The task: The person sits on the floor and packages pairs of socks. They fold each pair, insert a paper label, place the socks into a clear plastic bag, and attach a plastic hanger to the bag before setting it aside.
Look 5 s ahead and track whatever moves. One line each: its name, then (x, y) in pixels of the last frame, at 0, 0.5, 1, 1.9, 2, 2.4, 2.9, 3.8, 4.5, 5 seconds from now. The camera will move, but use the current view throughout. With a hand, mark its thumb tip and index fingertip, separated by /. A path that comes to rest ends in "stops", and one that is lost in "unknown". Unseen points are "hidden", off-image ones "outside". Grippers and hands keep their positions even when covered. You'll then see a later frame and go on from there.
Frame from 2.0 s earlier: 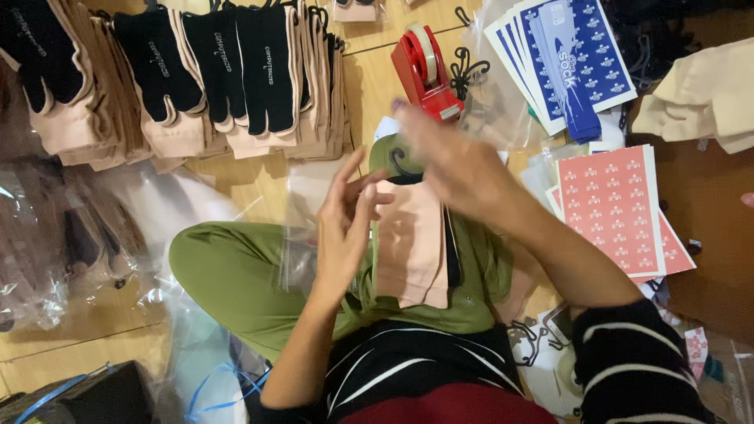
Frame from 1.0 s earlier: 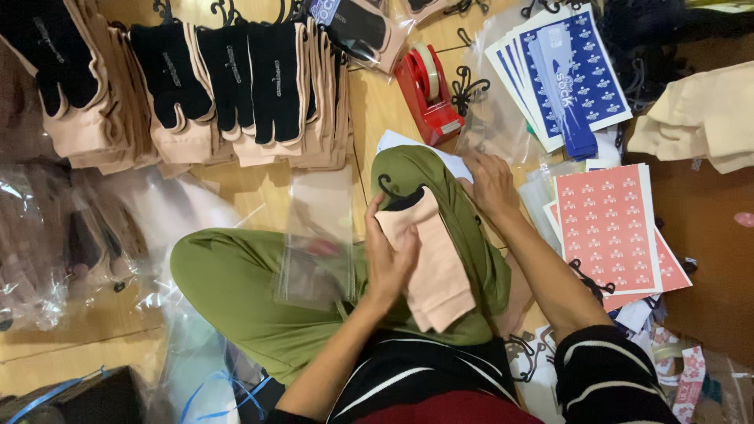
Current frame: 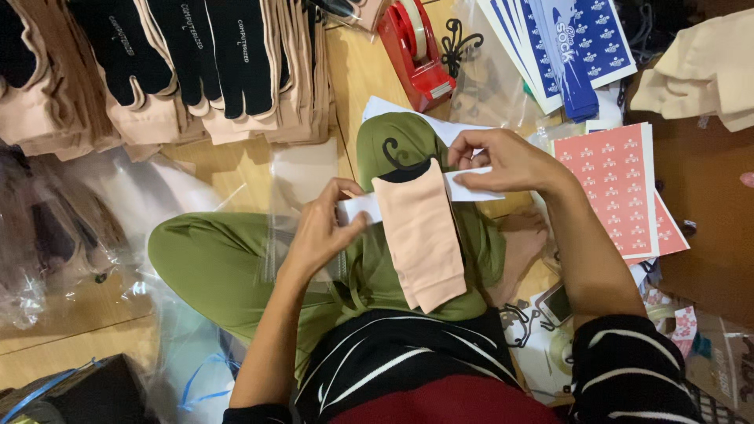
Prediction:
beige and black sock pair: (419, 236) (427, 237) (440, 229) (433, 225) (431, 228) (452, 203) (406, 220) (455, 207) (452, 201) (444, 208)
blue paper sock label: (462, 187) (418, 198) (428, 190) (421, 190) (415, 193) (445, 166) (397, 190) (439, 186) (436, 180) (432, 194)
clear plastic bag: hidden hidden hidden hidden (304, 210) (263, 242) (384, 197) (397, 151) (393, 136) (375, 136)
left hand: (366, 220)/(362, 193) (406, 183)/(405, 183) (412, 183)/(409, 184) (356, 210)/(340, 173) (320, 234)/(269, 201) (229, 258)/(237, 256) (375, 219)/(372, 212) (440, 408)/(508, 341) unknown
right hand: (456, 184)/(448, 168) (426, 185)/(428, 182) (434, 88)/(441, 93) (454, 188)/(464, 171) (415, 215)/(435, 178) (440, 182)/(454, 153) (394, 203)/(401, 210) (452, 174)/(447, 153) (453, 165)/(451, 135) (451, 172)/(445, 141)

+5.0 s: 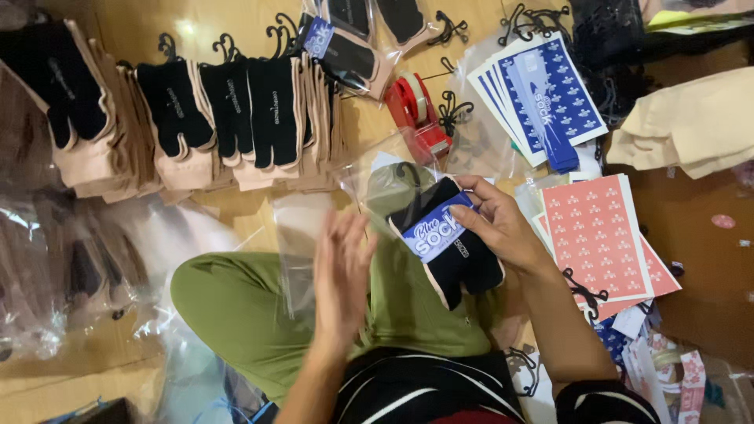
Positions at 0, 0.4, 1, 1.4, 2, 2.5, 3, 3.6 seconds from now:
beige and black sock pair: (448, 241) (449, 247) (434, 243) (409, 214) (406, 200) (460, 266) (456, 259) (439, 278)
blue paper sock label: (436, 230) (436, 230) (418, 209) (386, 179) (382, 177) (443, 235) (444, 256) (431, 281)
clear plastic bag: (386, 179) (378, 185) (367, 171) (376, 174) (405, 201) (459, 266) (450, 258) (435, 276)
left hand: (334, 245)/(332, 210) (376, 205)/(395, 185) (412, 215)/(393, 182) (415, 229)/(405, 226) (441, 259)/(429, 259) (444, 263)/(434, 252) (405, 219)/(393, 209) (402, 254)/(389, 245)
right hand: (453, 209)/(446, 184) (449, 212)/(444, 177) (423, 235)/(433, 228) (427, 240)/(449, 179) (458, 184)/(450, 205) (403, 185)/(412, 197) (415, 218)/(413, 213) (397, 241)/(400, 244)

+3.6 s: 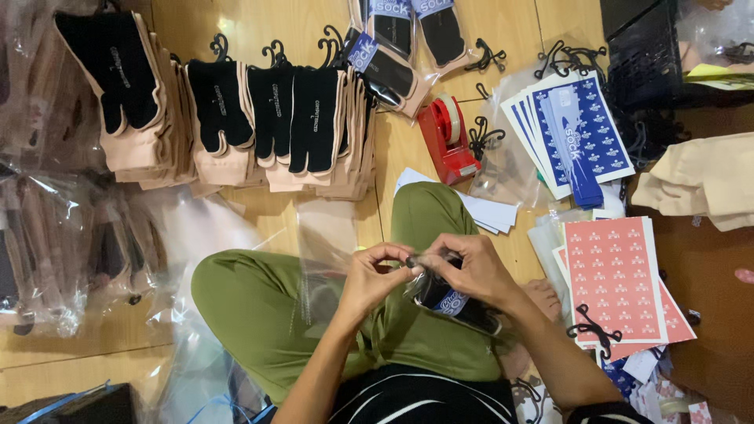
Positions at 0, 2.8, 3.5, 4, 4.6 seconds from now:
beige and black sock pair: (457, 300) (421, 205) (425, 194) (429, 209) (441, 37)
blue paper sock label: (449, 302) (427, 167) (435, 158) (437, 174) outside
clear plastic bag: (455, 298) (420, 210) (425, 201) (429, 213) (441, 39)
left hand: (422, 272)/(410, 261) (396, 230)/(392, 245) (401, 223)/(393, 240) (404, 215)/(401, 223) (385, 245)/(363, 208)
right hand: (423, 259)/(426, 263) (445, 177)/(447, 165) (471, 188)/(475, 194) (427, 254)/(423, 195) (443, 166)/(469, 125)

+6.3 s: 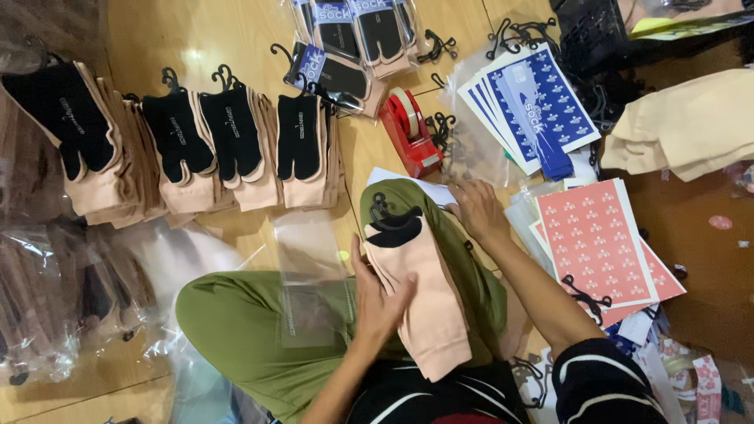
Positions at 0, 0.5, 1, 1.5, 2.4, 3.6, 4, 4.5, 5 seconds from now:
beige and black sock pair: (424, 294) (426, 290) (424, 286) (436, 287) (441, 283) (469, 248) (429, 271) (436, 270) (459, 262)
blue paper sock label: hidden (460, 161) (451, 239) (419, 252) (425, 245) (459, 227) (411, 253) (420, 259) (435, 244)
clear plastic bag: hidden hidden hidden hidden hidden (278, 277) (315, 270) (324, 252) (329, 252)
left hand: (418, 279)/(351, 233) (383, 267)/(370, 246) (362, 272)/(358, 249) (404, 239)/(397, 239) (406, 239)/(404, 239) (242, 299)/(244, 300) (326, 272)/(321, 259) (317, 250)/(336, 270) (322, 261)/(351, 242)
right hand: (448, 206)/(449, 190) (476, 168)/(485, 159) (452, 238)/(444, 224) (427, 240)/(427, 238) (451, 184)/(453, 183) (449, 241)/(457, 197) (418, 244)/(410, 195) (432, 245)/(422, 208) (445, 241)/(420, 204)

